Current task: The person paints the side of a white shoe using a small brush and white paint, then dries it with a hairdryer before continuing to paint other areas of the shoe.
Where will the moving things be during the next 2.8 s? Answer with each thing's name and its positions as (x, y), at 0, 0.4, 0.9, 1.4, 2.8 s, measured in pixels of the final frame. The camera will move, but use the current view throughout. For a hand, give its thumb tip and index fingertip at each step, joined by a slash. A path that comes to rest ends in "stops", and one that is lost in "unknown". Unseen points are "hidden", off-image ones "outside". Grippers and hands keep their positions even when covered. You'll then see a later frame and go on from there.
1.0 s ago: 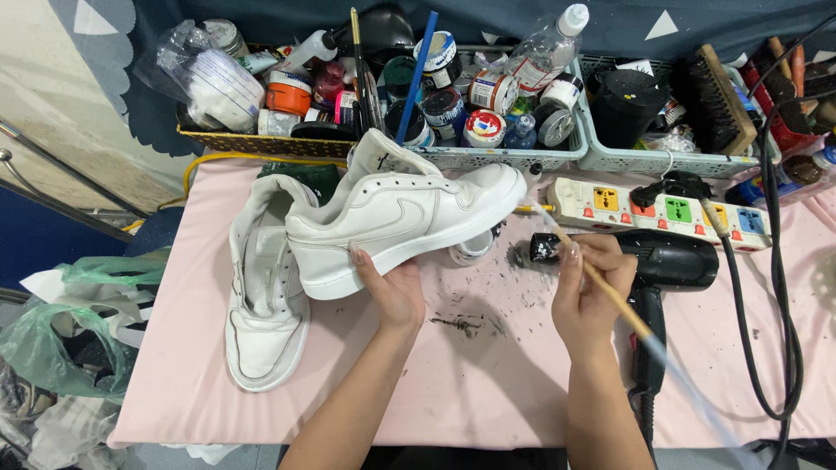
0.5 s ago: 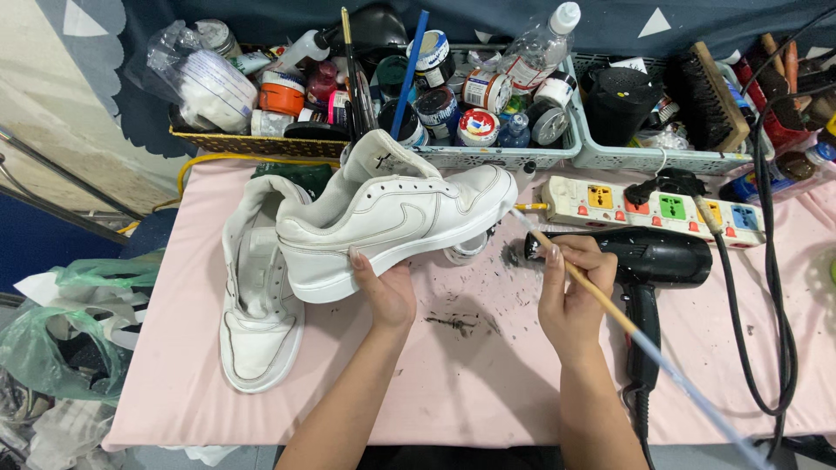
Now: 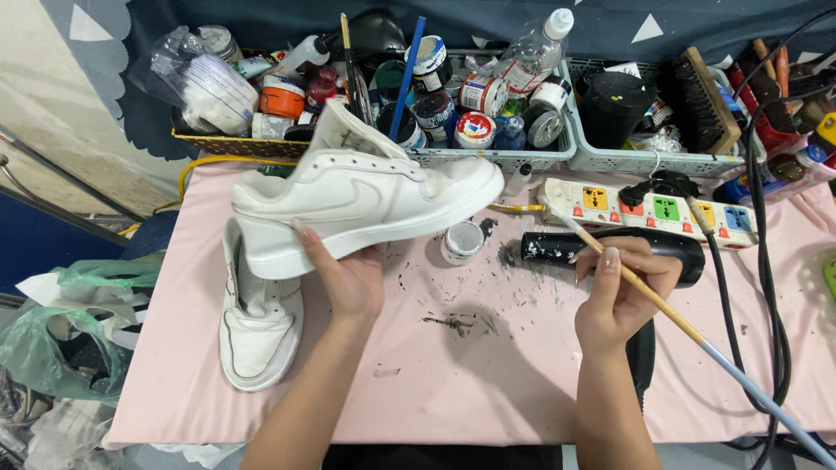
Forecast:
white sneaker: (355, 202) (332, 210) (337, 214) stops
long wooden paintbrush with blue end: (679, 321) (568, 243) (527, 219) (624, 200) (581, 331)
left hand: (299, 235)/(324, 199) (281, 246)/(297, 203) (284, 255)/(304, 212) (287, 249)/(303, 209) (290, 242)/(302, 208)
right hand: (607, 252)/(626, 257) (497, 243)/(505, 240) (481, 236)/(492, 225) (558, 205)/(565, 218) (503, 269)/(522, 270)

